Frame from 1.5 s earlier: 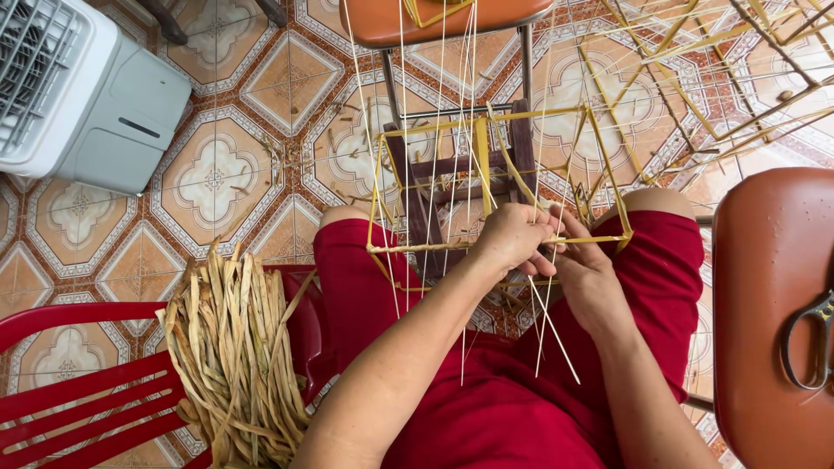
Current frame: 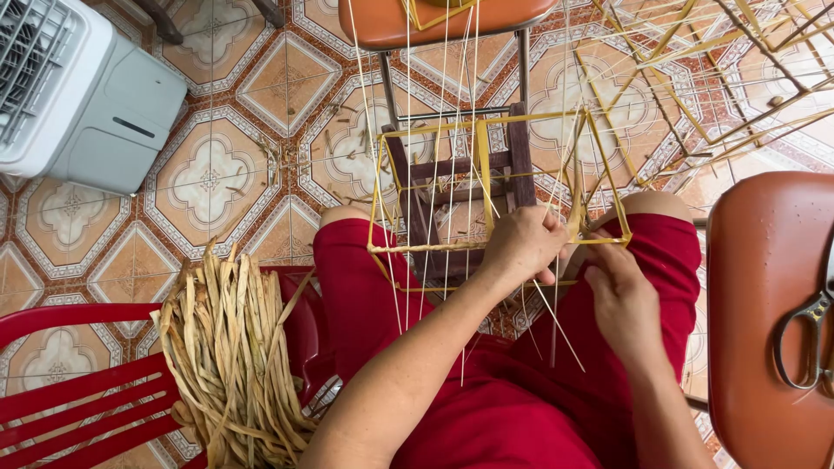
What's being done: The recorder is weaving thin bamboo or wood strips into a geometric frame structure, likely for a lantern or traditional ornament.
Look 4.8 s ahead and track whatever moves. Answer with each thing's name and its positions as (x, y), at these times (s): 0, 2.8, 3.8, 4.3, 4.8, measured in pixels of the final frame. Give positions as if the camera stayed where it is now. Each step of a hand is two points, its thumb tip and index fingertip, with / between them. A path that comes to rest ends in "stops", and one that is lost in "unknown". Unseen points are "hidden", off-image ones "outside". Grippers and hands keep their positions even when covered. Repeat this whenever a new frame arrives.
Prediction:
flat tan dried fiber strip: (575, 215) (569, 199) (575, 216) (578, 246) (632, 285)
thin pale bamboo stick: hidden (727, 242) (589, 196) (584, 199) (577, 201)
left hand: (565, 230)/(556, 240) (572, 229)/(566, 232) (573, 226)/(563, 225) (565, 232)/(582, 231) (581, 230)/(577, 240)
right hand: (593, 265)/(589, 240) outside/(828, 107) (614, 189)/(608, 190) (567, 260)/(573, 231) (628, 263)/(620, 274)

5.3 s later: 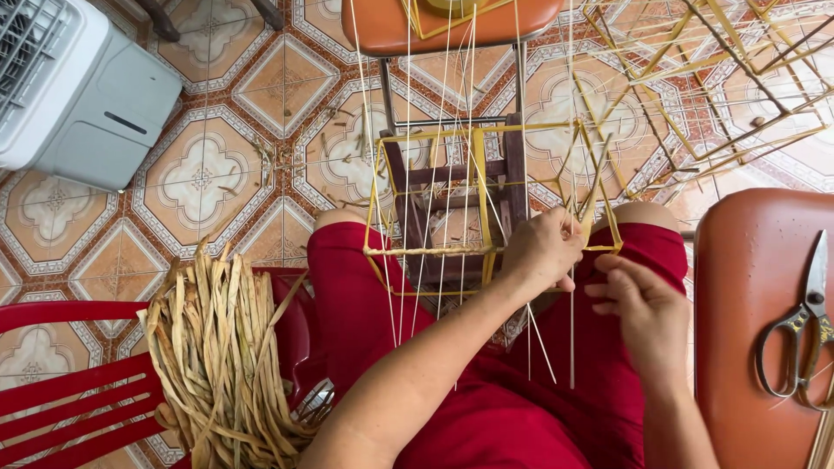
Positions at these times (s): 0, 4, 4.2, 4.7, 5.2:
thin pale bamboo stick: (572, 198) (585, 186) (588, 186) (582, 191) (579, 189)
thin pale bamboo stick: hidden hidden (787, 121) (594, 181) (590, 198)
right hand: (626, 266)/(607, 256) outside outside/(826, 99) (601, 172)/(602, 172) (639, 207)/(625, 214)

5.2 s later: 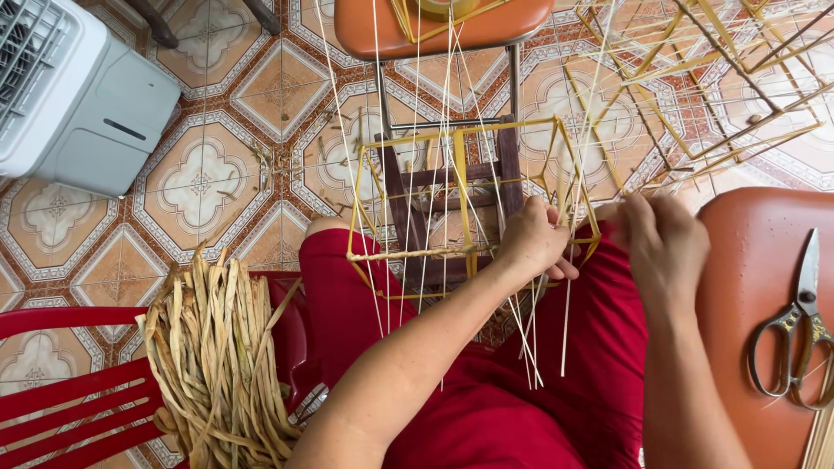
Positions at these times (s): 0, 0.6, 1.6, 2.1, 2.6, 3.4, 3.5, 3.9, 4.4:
flat tan dried fiber strip: (573, 219) (569, 257) (586, 264) (645, 259) (607, 215) (609, 229) (603, 225) (603, 227) (583, 249)
left hand: (562, 225)/(556, 220) (570, 231)/(570, 238) (572, 242)/(568, 260) (574, 225)/(572, 217) (589, 249)/(586, 232) (604, 241)/(592, 237) (602, 234)/(586, 238) (586, 237)/(580, 250) (581, 258)/(577, 242)
right hand: (626, 204)/(613, 211) (567, 264)/(557, 259) (587, 280)/(595, 264) (650, 242)/(620, 247) (636, 221)/(607, 230) (632, 215)/(615, 229) (621, 209)/(604, 224) (622, 228)/(610, 225) (593, 257)/(591, 242)

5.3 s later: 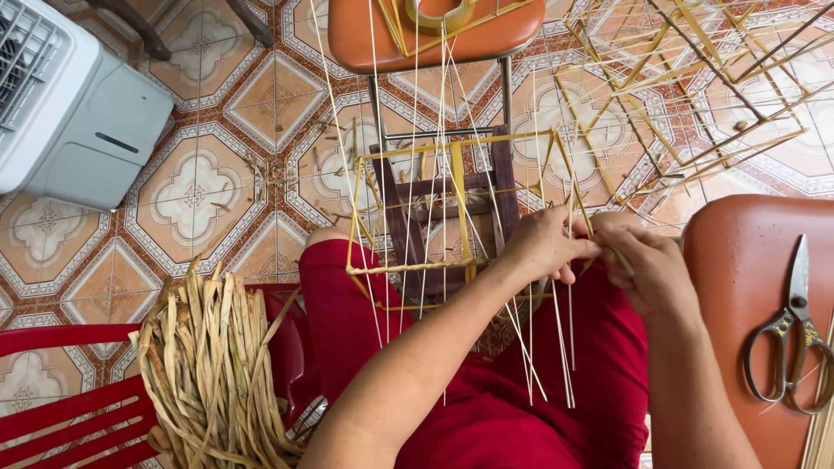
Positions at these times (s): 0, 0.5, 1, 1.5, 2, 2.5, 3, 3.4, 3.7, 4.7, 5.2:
flat tan dried fiber strip: (612, 251) (590, 251) (604, 249) (634, 255) (589, 259) (594, 263) (592, 260) (591, 259) (590, 258) hidden hidden
left hand: (595, 246)/(582, 235) (581, 242)/(573, 255) (579, 238)/(570, 255) (611, 244)/(611, 234) (592, 259)/(602, 241) (598, 258)/(597, 238) (601, 269)/(602, 242) (591, 256)/(598, 239) (594, 256)/(599, 238) (616, 245)/(615, 225) (601, 244)/(611, 221)
right hand: (616, 226)/(602, 235) (601, 235)/(587, 222) (614, 244)/(609, 237) (644, 263)/(639, 258) (584, 272)/(598, 267) (573, 258)/(594, 267) (583, 259)/(601, 268) (590, 261)/(599, 263) (602, 261)/(599, 254) (583, 261)/(600, 269) (590, 263)/(604, 267)

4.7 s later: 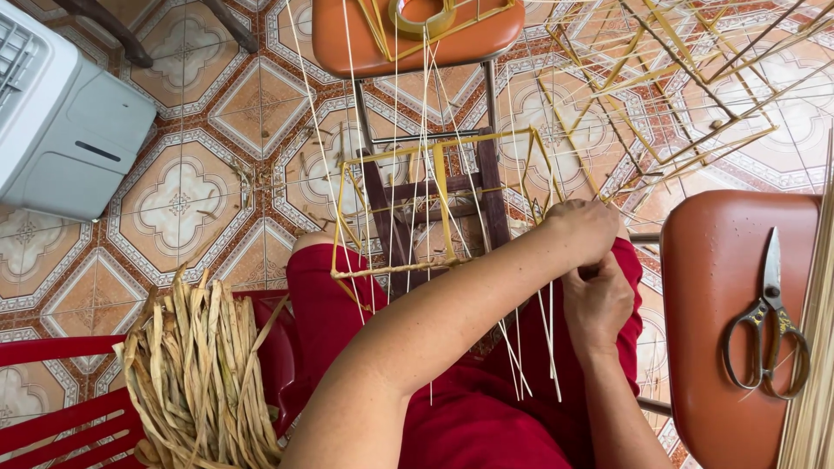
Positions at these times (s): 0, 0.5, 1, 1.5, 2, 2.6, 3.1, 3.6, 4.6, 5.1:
left hand: (599, 241)/(598, 222) (584, 241)/(593, 218) (580, 243)/(587, 214) (586, 251)/(590, 219) (595, 238)/(601, 226) (594, 242)/(603, 216) (589, 249)/(598, 213) (600, 249)/(599, 196) (583, 243)/(592, 206) (570, 246)/(576, 235)
right hand: (568, 257)/(584, 265) (574, 259)/(587, 263) (578, 260)/(581, 252) (579, 254)/(594, 230) (584, 267)/(586, 265) (574, 255)/(587, 256) (584, 250)/(594, 245) (584, 250)/(584, 247) (598, 249)/(597, 251) (608, 231)/(607, 235)

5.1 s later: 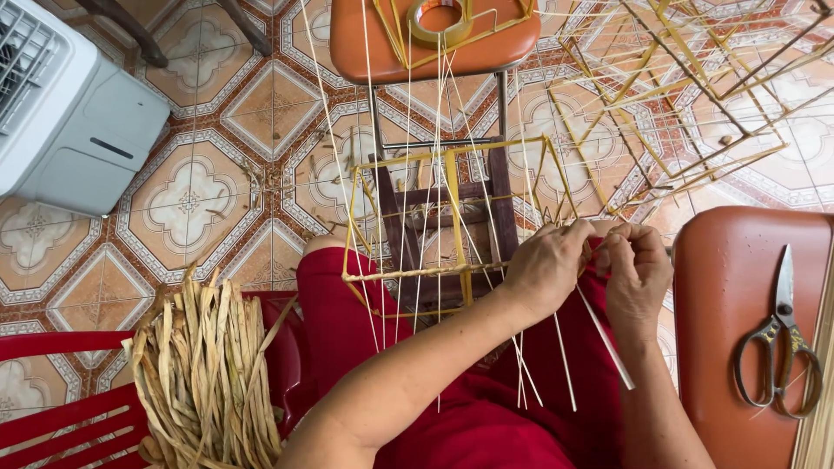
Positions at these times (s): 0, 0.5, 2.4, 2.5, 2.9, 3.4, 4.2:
yellow box frame with thin white sticks attached: (463, 224) (469, 219) hidden outside outside outside (361, 3)
bare yellow box frame: (446, 26) (446, 26) outside outside outside (142, 162) (468, 241)
left hand: (577, 248)/(585, 238) (557, 251)/(559, 241) (208, 69)/(208, 44) (160, 113)/(157, 92) (57, 293)/(43, 262) (132, 351)/(111, 317) (218, 232)/(250, 212)
right hand: (616, 235)/(615, 239) (606, 243)/(583, 246) unknown

